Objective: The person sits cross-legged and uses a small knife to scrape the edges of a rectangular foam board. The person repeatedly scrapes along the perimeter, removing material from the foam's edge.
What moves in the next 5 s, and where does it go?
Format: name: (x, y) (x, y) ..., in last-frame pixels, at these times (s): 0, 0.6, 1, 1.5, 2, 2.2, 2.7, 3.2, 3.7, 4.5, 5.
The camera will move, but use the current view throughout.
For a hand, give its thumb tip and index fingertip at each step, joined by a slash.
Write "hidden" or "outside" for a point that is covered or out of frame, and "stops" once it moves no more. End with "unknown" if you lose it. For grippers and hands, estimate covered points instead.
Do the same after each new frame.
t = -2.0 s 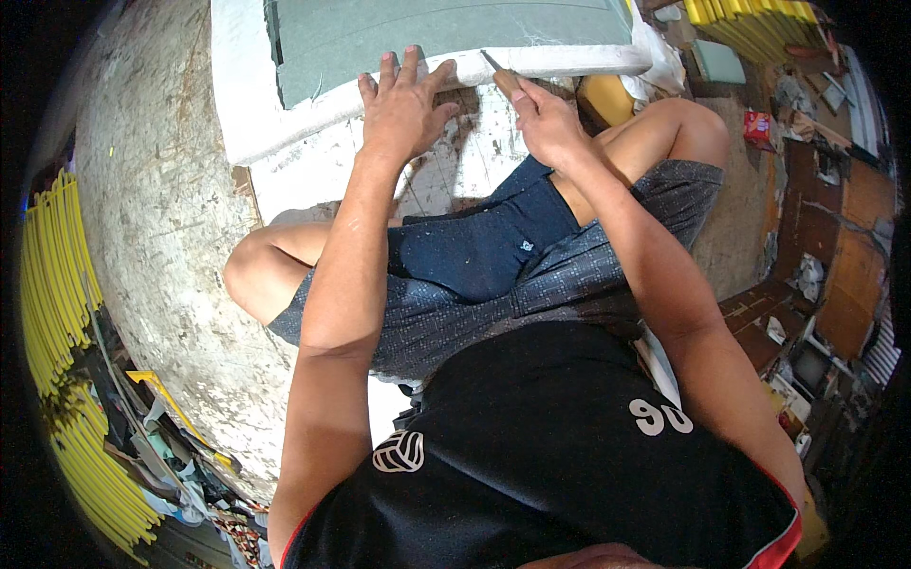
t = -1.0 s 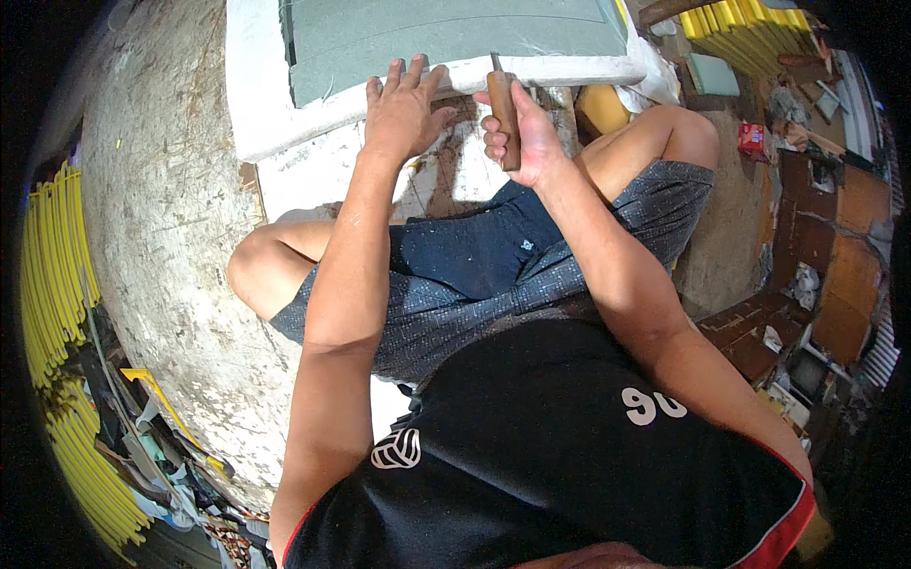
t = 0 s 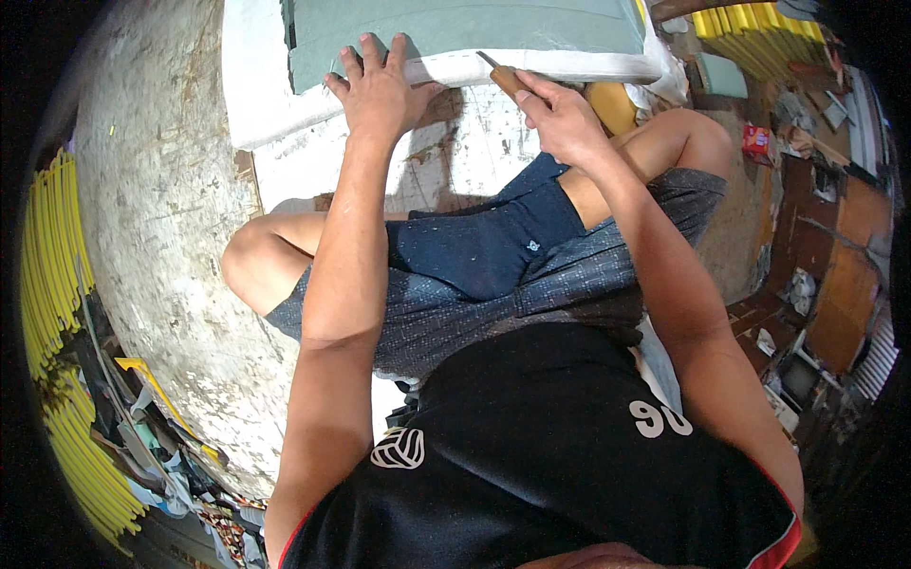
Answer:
small knife with wooden handle: (505, 80) (506, 84) (508, 83) (499, 88) (505, 77) (494, 82) (503, 94) (498, 67) (498, 87) (493, 83) (486, 87)
right hand: (521, 93)/(519, 77) (523, 97)/(522, 82) (524, 96)/(524, 78) (508, 102)/(508, 85) (514, 106)/(510, 66) (499, 102)/(507, 68) (513, 87)/(501, 101) (501, 59)/(468, 84) (503, 113)/(515, 80) (507, 96)/(502, 73) (500, 110)/(490, 83)

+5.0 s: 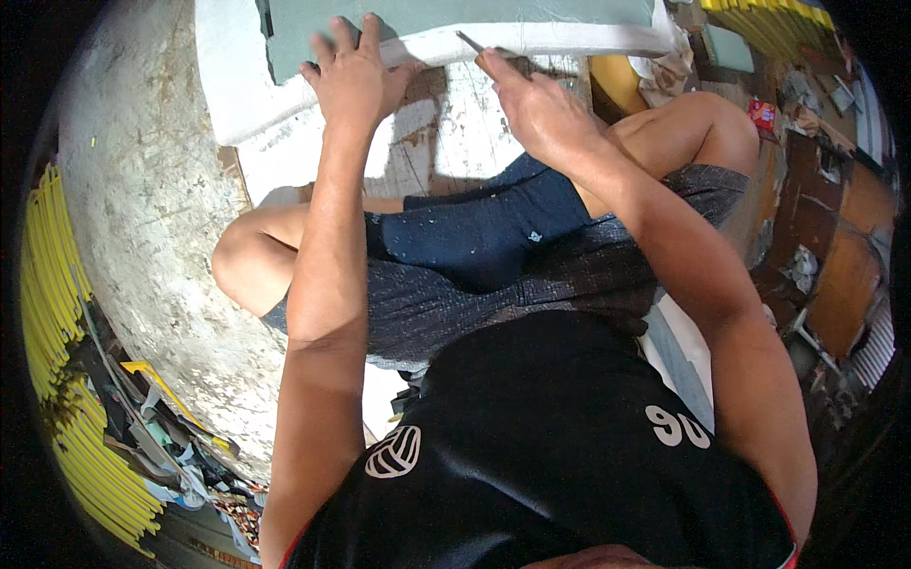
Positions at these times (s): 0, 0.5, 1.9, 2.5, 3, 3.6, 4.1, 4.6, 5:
small knife with wooden handle: (487, 63) (492, 43) (490, 52) (496, 54) (493, 73) (480, 59) (476, 51) (485, 67) (482, 58)
right hand: (502, 88)/(492, 59) (507, 81)/(488, 42) (505, 73)/(497, 46) (514, 25)/(465, 55) (500, 101)/(504, 64) (495, 74)/(495, 53) (497, 79)/(488, 51) (493, 95)/(494, 53) (503, 87)/(493, 48)

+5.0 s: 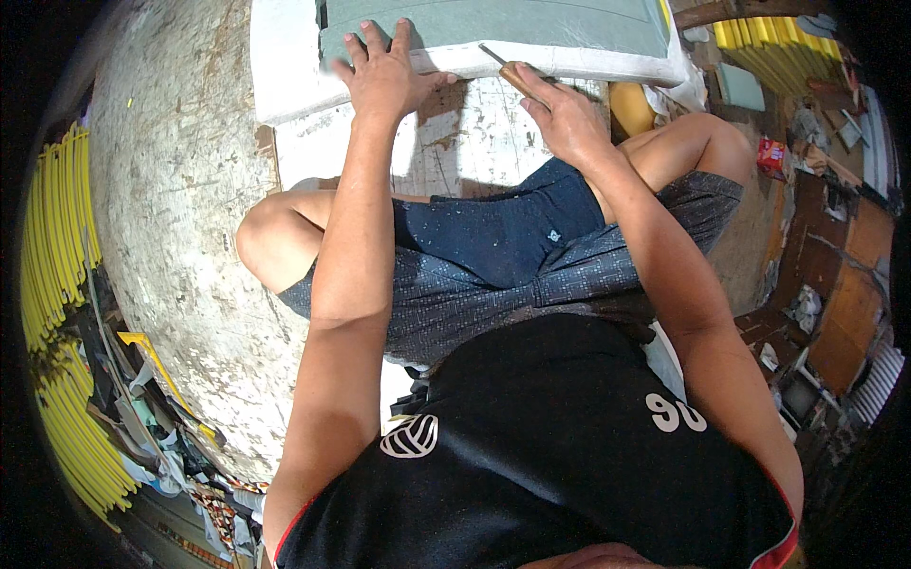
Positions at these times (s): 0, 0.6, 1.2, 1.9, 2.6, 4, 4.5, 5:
small knife with wooden handle: (511, 74) (502, 78) (499, 84) (495, 83) (492, 76) (482, 75) stops
left hand: (448, 76)/(403, 18) (446, 78)/(402, 19) (444, 76)/(402, 18) (378, 33)/(330, 25) (316, 48)/(265, 54) (301, 60)/(255, 69) stops
right hand: (528, 102)/(522, 66) (517, 68)/(503, 104) (512, 63)/(488, 103) (504, 103)/(509, 71) (500, 84)/(500, 68) (494, 89)/(499, 78) (489, 72)/(477, 98) (486, 73)/(473, 110)

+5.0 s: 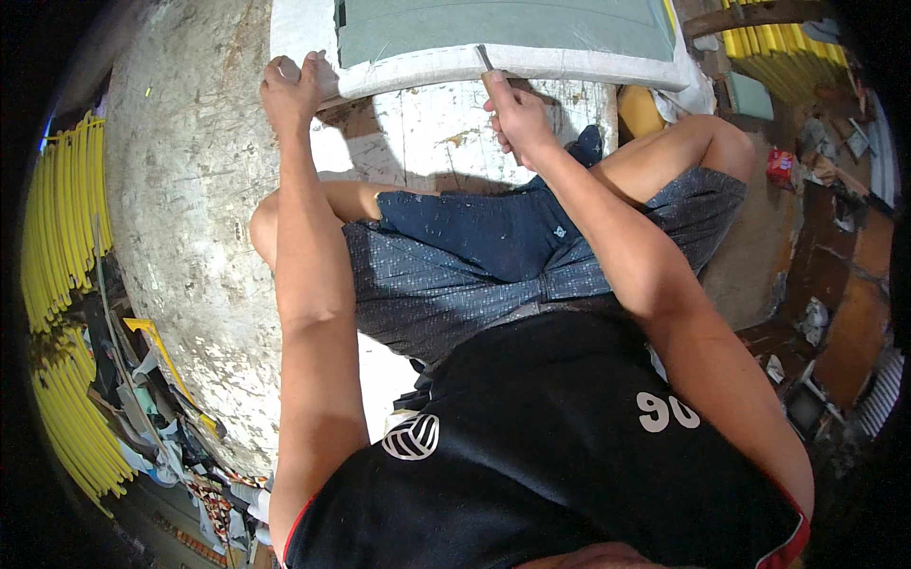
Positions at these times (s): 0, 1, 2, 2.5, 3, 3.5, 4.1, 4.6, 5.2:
left hand: (313, 54)/(278, 61) (299, 53)/(277, 70) (311, 53)/(277, 68) (304, 54)/(278, 69) (306, 52)/(286, 67) (300, 54)/(281, 67) stops
right hand: (497, 73)/(484, 110) (506, 101)/(511, 71) (489, 88)/(487, 55) (499, 92)/(490, 57) (497, 98)/(497, 63) (488, 99)/(492, 67) (491, 71)/(485, 115) (481, 78)/(493, 110) (487, 100)/(502, 66)

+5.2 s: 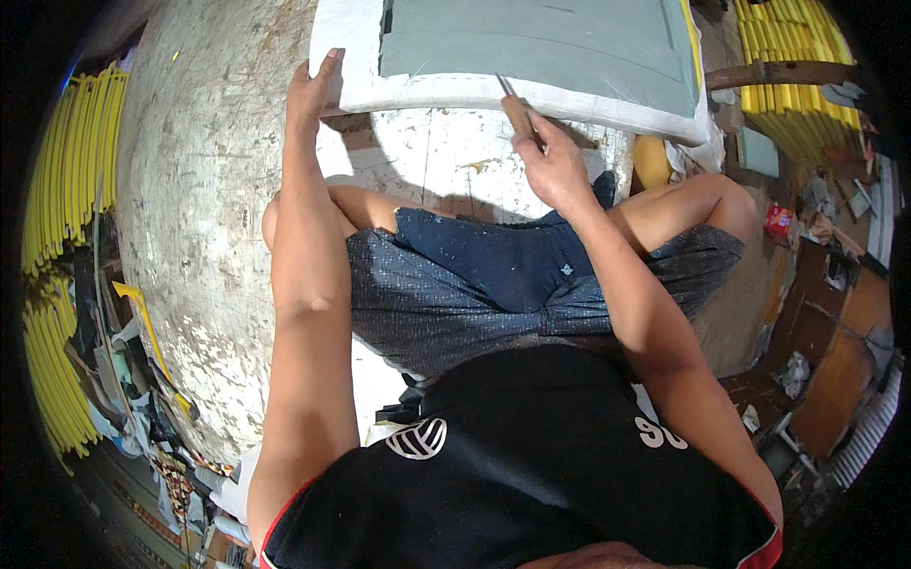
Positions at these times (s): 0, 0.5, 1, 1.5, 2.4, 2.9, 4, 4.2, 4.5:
small knife with wooden handle: (515, 112) (504, 109) (500, 106) (506, 112) (504, 99) (489, 104) (503, 115) (499, 122) (495, 112)
right hand: (515, 134)/(534, 102) (516, 128)/(518, 102) (511, 125)/(509, 98) (514, 129)/(516, 101) (522, 130)/(506, 96) (498, 115)/(494, 115) (502, 146)/(513, 116) (507, 145)/(513, 114) (502, 132)/(506, 105)

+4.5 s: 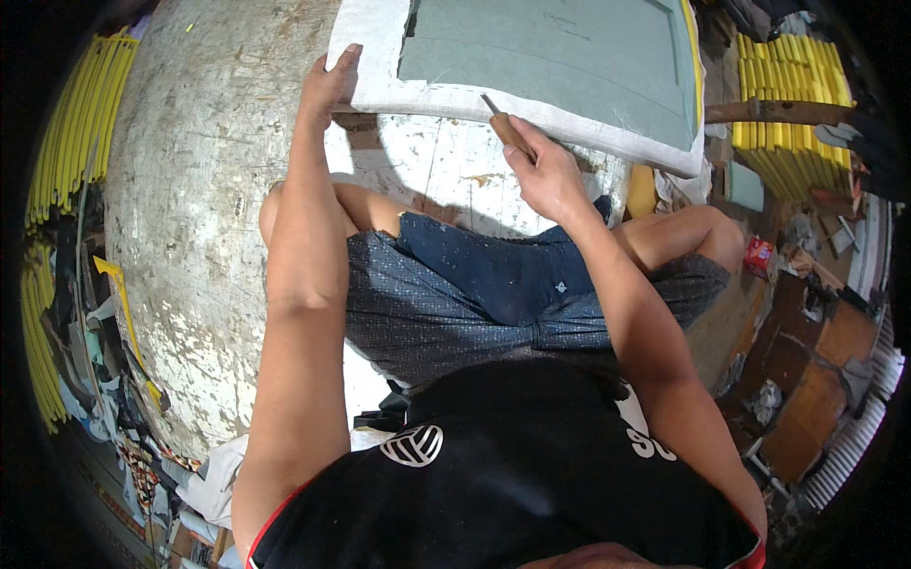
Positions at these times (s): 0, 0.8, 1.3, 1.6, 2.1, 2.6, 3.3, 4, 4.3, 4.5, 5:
small knife with wooden handle: (505, 128) (499, 120) (499, 122) (506, 114) (499, 123) (500, 121) (533, 120) (486, 121) stops
right hand: (511, 149)/(516, 122) (505, 140)/(510, 112) (506, 151)/(507, 114) (510, 147)/(505, 111) (512, 147)/(513, 117) (510, 148)/(514, 121) (551, 100)/(505, 113) (490, 139)/(496, 117) (493, 138)/(501, 108) (486, 130)/(494, 109) (495, 155)/(486, 121)

